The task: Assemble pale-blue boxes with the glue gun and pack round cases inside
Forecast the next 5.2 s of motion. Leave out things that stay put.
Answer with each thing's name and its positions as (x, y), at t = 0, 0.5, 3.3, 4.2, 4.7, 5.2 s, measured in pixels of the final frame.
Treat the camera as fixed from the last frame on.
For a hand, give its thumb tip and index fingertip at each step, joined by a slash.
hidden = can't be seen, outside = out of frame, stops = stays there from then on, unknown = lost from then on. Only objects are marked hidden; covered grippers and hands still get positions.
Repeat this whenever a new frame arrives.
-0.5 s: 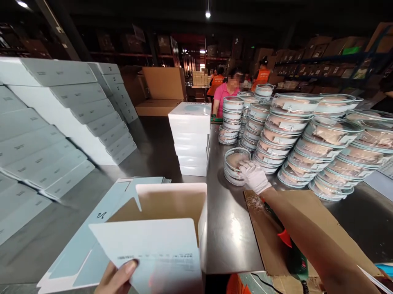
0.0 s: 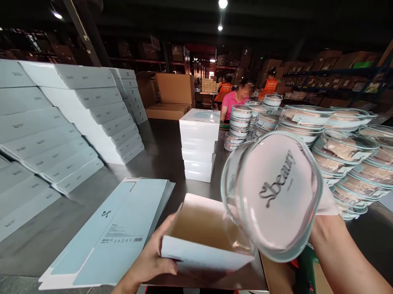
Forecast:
green hot glue gun: (305, 260) (305, 260) (305, 242) (286, 232) stops
pale-blue cardboard box: (206, 238) (202, 245) (206, 245) (204, 245) (222, 214) (232, 101)
round clear case with pale-blue trim: (230, 192) (203, 233) hidden hidden hidden hidden
left hand: (176, 270)/(187, 216) (185, 266)/(177, 217) (189, 270)/(196, 234) (185, 261)/(194, 256) (184, 219)/(185, 206) (157, 210)/(161, 201)

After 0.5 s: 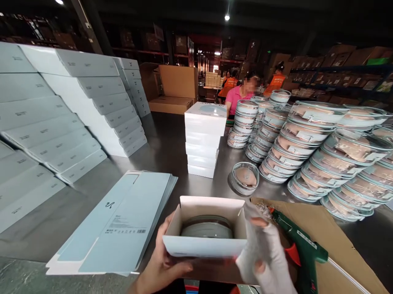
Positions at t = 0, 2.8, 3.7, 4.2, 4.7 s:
green hot glue gun: (299, 239) (309, 242) (300, 234) stops
pale-blue cardboard box: (206, 241) (209, 241) (208, 242) (227, 211) (243, 93)
left hand: (188, 261)/(179, 212) (192, 265)/(199, 230) (189, 257)/(198, 253) (188, 215)/(188, 201) (160, 205)/(164, 196)
right hand: (255, 255)/(249, 220) (312, 243)/(311, 252) (233, 259)/(222, 245) unknown

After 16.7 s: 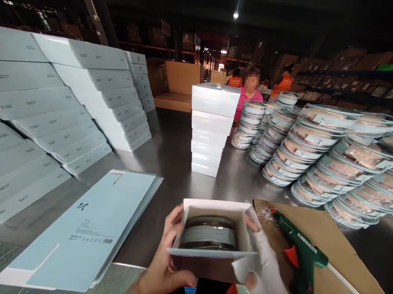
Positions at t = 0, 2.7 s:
green hot glue gun: (301, 243) (294, 234)
pale-blue cardboard box: (214, 241) (212, 229)
left hand: (189, 279)/(186, 221) (197, 255)/(206, 225)
right hand: (250, 269)/(243, 222) (285, 242)/(289, 223)

